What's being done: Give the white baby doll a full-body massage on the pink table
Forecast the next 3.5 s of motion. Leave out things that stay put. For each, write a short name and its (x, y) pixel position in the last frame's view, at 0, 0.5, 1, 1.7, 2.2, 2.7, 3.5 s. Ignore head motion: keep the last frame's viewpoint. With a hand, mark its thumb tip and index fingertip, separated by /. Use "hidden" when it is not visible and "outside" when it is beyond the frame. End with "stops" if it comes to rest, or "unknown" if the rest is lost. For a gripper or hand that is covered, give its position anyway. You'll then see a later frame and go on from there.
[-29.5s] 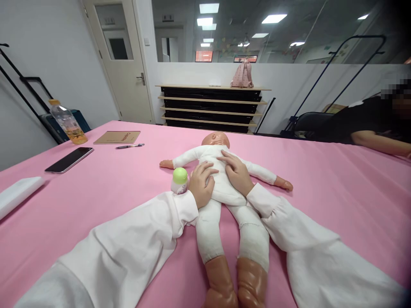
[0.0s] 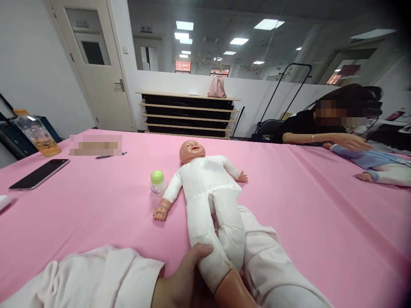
white baby doll: (209, 192) (210, 203) stops
small bottle with green cap: (158, 182) (158, 182) (158, 182) (158, 182) (158, 182) (158, 182) (176, 196)
left hand: (208, 244)/(241, 274) (211, 247)/(217, 237) (196, 232)/(180, 207) (199, 226)/(187, 200) (171, 205)/(161, 187) (166, 185)/(158, 176) (167, 201)/(177, 201)

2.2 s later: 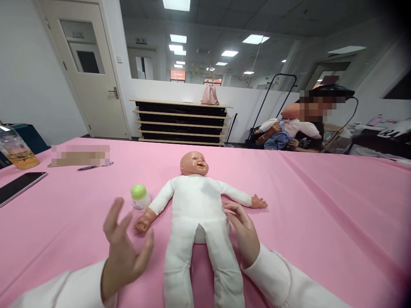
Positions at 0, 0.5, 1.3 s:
small bottle with green cap: (140, 197) (143, 196) (161, 212)
left hand: (150, 226)/(133, 208) (151, 199)/(143, 189) (150, 219)/(161, 218)
right hand: (226, 210)/(224, 208) (183, 196)/(168, 205) (186, 192)/(162, 208)

